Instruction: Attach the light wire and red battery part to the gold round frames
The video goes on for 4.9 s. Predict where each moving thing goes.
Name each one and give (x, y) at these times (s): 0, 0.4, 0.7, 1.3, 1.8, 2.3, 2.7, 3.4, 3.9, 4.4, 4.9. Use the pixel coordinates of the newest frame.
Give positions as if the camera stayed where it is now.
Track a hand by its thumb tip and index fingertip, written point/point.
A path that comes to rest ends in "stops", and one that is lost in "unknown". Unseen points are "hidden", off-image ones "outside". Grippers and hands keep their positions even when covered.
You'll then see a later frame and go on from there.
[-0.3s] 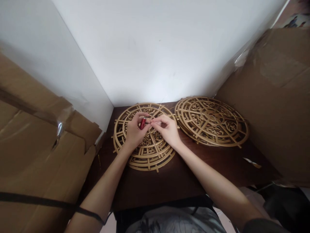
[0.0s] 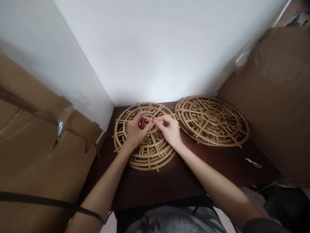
red battery: (143, 123) (145, 125) (144, 124) (139, 121) (125, 113) hidden hidden hidden hidden hidden (139, 130)
thin light wire: (153, 120) (153, 119) (153, 120) (148, 119) (147, 117) (153, 119) (153, 119) (154, 119) (153, 119) (153, 118) (145, 126)
left hand: (151, 124)/(150, 115) (153, 124)/(153, 124) (152, 122)/(152, 124) (144, 118)/(142, 113) (131, 110)/(123, 106) (152, 121)/(152, 119) (152, 121)/(154, 119) (151, 121)/(153, 119) (151, 121)/(154, 120) (149, 119)/(149, 118) (138, 112)/(137, 115)
right hand: (155, 121)/(154, 121) (155, 120)/(155, 119) (153, 121)/(154, 117) (154, 120)/(154, 120) (154, 120)/(154, 120) (153, 121)/(153, 121) (154, 121)/(153, 120) (154, 121)/(153, 121) (153, 121)/(153, 122) (156, 119)/(155, 119) (143, 137)/(142, 138)

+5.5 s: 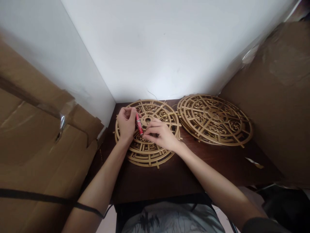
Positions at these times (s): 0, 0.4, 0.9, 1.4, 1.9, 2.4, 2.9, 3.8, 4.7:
left hand: (136, 108)/(134, 111) (136, 108)/(134, 111) (136, 108)/(134, 112) (136, 108)/(134, 113) (139, 110)/(137, 113) (141, 111)/(138, 114) stops

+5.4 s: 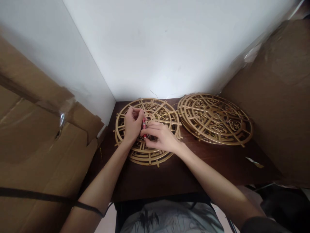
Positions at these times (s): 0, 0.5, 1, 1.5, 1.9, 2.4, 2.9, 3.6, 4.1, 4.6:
red battery: (144, 126) (144, 126) (144, 127) (144, 126) (143, 127) (142, 124) (138, 124) (136, 121) (136, 122) (140, 117)
thin light wire: (148, 120) (148, 121) (147, 120) (147, 121) (147, 121) (147, 121) (146, 122) (153, 119) stops
left hand: (144, 110)/(141, 113) (144, 110)/(141, 113) (144, 110)/(142, 113) (144, 110)/(141, 113) (143, 111)/(140, 114) (142, 110)/(139, 113) (138, 108)/(135, 111) (134, 108)/(131, 110) (138, 107)/(137, 107) (150, 123)/(148, 111)
right hand: (146, 137)/(140, 137) (146, 137)/(140, 137) (146, 138)/(140, 137) (145, 137)/(140, 137) (145, 140)/(140, 140) (143, 138)/(138, 136) (151, 124)/(147, 124) (158, 120)/(154, 116) (157, 119)/(158, 122) (156, 117)/(159, 123)

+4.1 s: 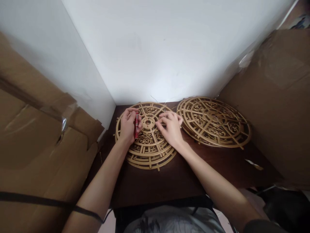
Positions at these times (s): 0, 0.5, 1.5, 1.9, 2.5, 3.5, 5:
red battery: (137, 126) (141, 121) (140, 119) (137, 117) (141, 120) (144, 122) (144, 121)
left hand: (139, 111)/(137, 111) (151, 127)/(148, 115) (149, 119)/(146, 114) (146, 117)/(141, 109) (146, 121)/(148, 117) stops
right hand: (157, 122)/(158, 125) (157, 121)/(159, 127) (149, 133)/(147, 136) (150, 130)/(147, 131) (150, 130)/(147, 133) (151, 128)/(149, 131) (154, 123)/(153, 129)

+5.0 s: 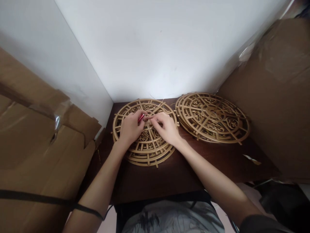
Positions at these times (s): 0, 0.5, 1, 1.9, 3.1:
red battery: (141, 118) (143, 119) (144, 121) (140, 125) (140, 121)
thin light wire: (148, 119) (152, 115) stops
left hand: (143, 120)/(146, 114) (147, 120)/(151, 115) (152, 121)/(153, 120) (153, 115)/(151, 117) (153, 116)/(150, 118)
right hand: (152, 120)/(150, 126) (155, 114)/(152, 118) (157, 116)/(157, 112) (152, 119)/(152, 121) (154, 119)/(152, 120)

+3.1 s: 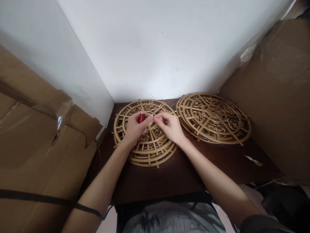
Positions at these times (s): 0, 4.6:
thin light wire: (154, 117) (153, 123)
left hand: (154, 117)/(151, 119) (154, 121)/(155, 125)
right hand: (155, 119)/(153, 121) (215, 206)/(212, 209)

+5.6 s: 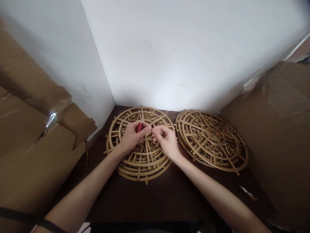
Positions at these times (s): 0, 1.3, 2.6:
red battery: (139, 128) (110, 124) (144, 133)
thin light wire: (152, 130) (143, 126) (155, 131)
left hand: (153, 128)/(150, 129) (111, 114)/(106, 111) (154, 130)/(151, 124)
right hand: (153, 130)/(152, 132) (164, 127)/(162, 130) (157, 131)/(156, 134)

